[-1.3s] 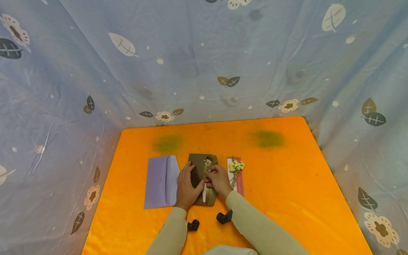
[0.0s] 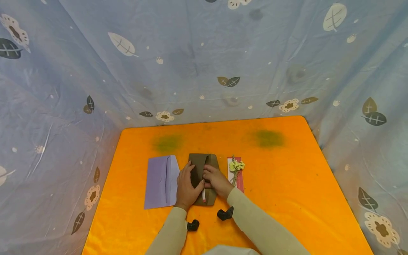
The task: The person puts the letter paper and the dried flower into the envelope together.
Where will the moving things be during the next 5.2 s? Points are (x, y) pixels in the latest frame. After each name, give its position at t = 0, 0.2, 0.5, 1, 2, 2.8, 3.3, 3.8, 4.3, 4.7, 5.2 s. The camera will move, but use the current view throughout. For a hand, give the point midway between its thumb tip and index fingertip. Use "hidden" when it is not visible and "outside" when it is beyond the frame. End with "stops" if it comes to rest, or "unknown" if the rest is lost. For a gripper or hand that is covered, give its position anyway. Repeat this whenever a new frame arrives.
left hand: (199, 173) (200, 173) (200, 173) (200, 173) (202, 174) (201, 174) (199, 173) (194, 174) (162, 175) (161, 178) (161, 178)
right hand: (201, 170) (203, 171) (208, 174) (205, 182) (212, 179) (227, 173) (244, 169) (249, 173) (245, 176) (243, 173) (241, 177)

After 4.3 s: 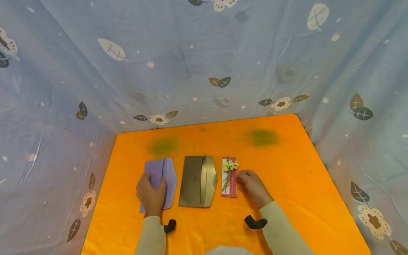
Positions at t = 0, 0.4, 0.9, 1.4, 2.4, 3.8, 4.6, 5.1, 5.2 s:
red and white letter paper with a bow: (229, 178) (227, 177) (226, 178) (240, 177) (246, 170) (205, 179) (189, 179) (180, 181) (178, 181)
right hand: (239, 175) (238, 173) (236, 177) (248, 172) (254, 168) (212, 181) (197, 180) (187, 182) (186, 182)

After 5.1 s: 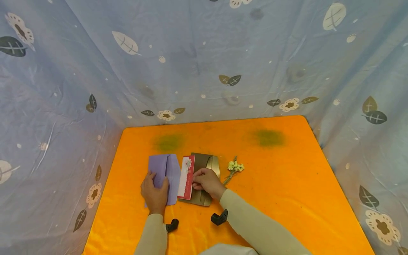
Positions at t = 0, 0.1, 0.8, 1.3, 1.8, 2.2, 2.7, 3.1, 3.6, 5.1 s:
red and white letter paper with a bow: (186, 178) (185, 178) (177, 179) (172, 179) (171, 177) (171, 174) (168, 171) hidden hidden hidden
right hand: (193, 179) (192, 179) (182, 180) (178, 179) (172, 181) (171, 175) (168, 175) (169, 177) (168, 183) (195, 170)

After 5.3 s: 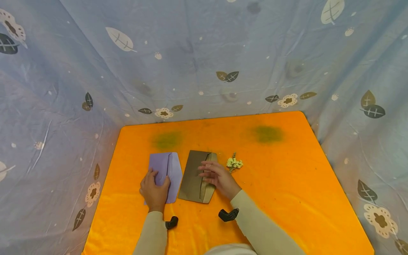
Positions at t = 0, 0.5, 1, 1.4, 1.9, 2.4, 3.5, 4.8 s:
yellow dried flower bunch: (233, 166) (233, 166) (233, 166) (233, 166) (233, 166) (230, 166) (227, 170) (219, 173)
right hand: (205, 165) (224, 164) (234, 169) (242, 170) (250, 163) (245, 160) (236, 166) (234, 167)

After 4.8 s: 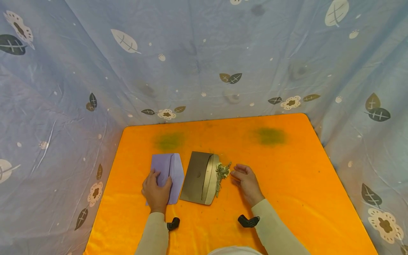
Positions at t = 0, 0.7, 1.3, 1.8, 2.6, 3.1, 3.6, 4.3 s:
yellow dried flower bunch: (221, 175) (218, 179) (213, 182) (211, 183) (219, 169) (207, 164) (190, 165) (187, 166)
right hand: (236, 169) (228, 170) (219, 176) (218, 178) (229, 167) (215, 163) (198, 163) (193, 165)

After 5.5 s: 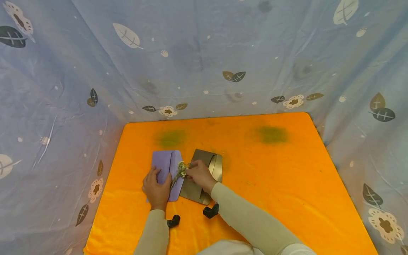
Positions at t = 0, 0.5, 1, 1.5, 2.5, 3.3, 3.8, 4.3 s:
yellow dried flower bunch: (181, 172) (178, 171) (174, 170) (174, 169) (172, 167) (172, 167) (171, 167) (177, 164)
right hand: (188, 168) (183, 174) (174, 176) (173, 176) (169, 173) (170, 172) (168, 175) (170, 171)

